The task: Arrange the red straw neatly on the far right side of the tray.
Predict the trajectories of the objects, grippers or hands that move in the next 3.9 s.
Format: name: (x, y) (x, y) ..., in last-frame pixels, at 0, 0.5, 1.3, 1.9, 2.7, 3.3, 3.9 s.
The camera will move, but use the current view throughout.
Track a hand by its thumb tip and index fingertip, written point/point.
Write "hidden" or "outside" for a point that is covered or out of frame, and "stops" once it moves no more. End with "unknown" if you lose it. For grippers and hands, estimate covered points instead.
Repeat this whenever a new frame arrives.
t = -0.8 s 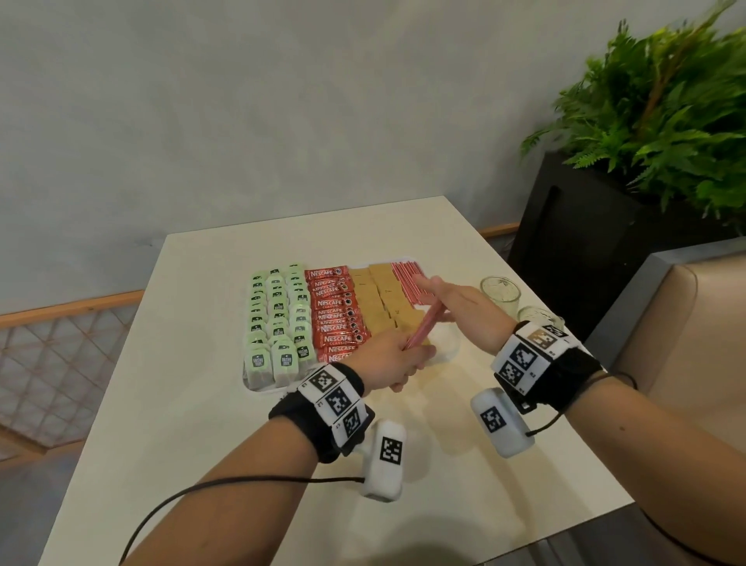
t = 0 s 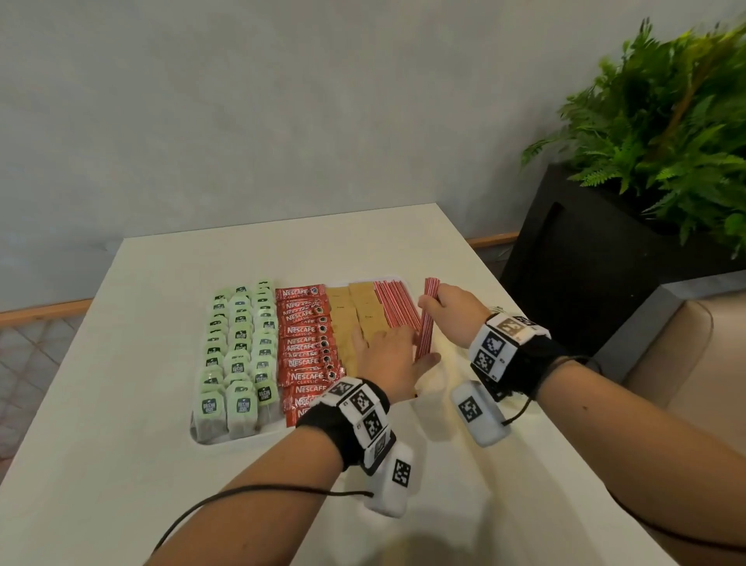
bundle of red straws: (427, 320) (424, 363) (424, 364) (425, 362) (425, 361) (423, 360) hidden
left hand: (437, 348)/(415, 344) (418, 373)/(402, 333) (429, 377)/(408, 325) (433, 376)/(404, 321) (438, 380)/(405, 322) (432, 380)/(394, 312) (310, 432)/(220, 355)
right hand: (421, 295)/(430, 314) (409, 328)/(418, 340) (431, 361)/(417, 328) (425, 349)/(414, 315) (425, 362)/(418, 322) (414, 349)/(413, 308) (367, 409)/(414, 315)

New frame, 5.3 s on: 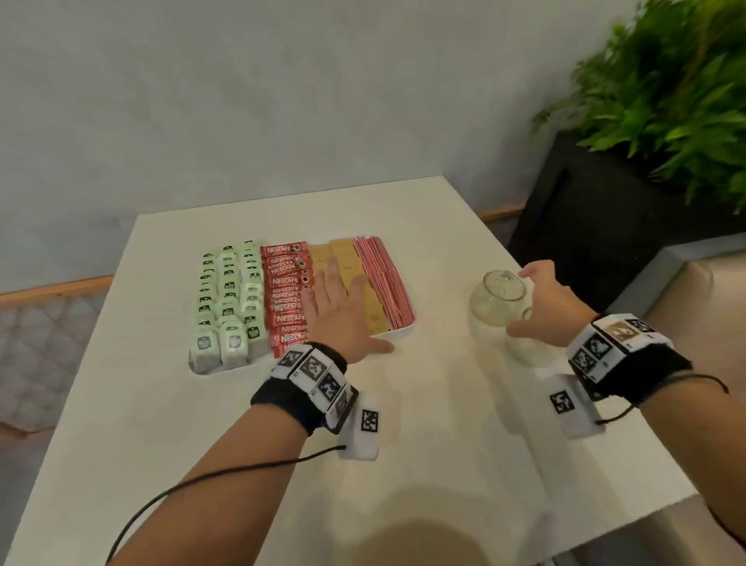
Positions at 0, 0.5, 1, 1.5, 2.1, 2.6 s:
clear glass mug: (534, 338) (494, 351) (440, 328) (374, 281) (424, 264) (440, 284)
clear glass mug: (498, 298) (498, 298) (495, 299) (426, 251) (423, 230) (423, 230)
left hand: (395, 347)/(363, 272) (525, 399)/(503, 338) (467, 344)/(436, 298) (405, 283)/(371, 252) (445, 258)/(406, 235) (455, 287)/(427, 262)
right hand: (506, 334)/(522, 280) (508, 335)/(524, 309) (514, 317)/(501, 260) (425, 265)/(440, 229) (439, 240)/(428, 261) (457, 259)/(451, 271)

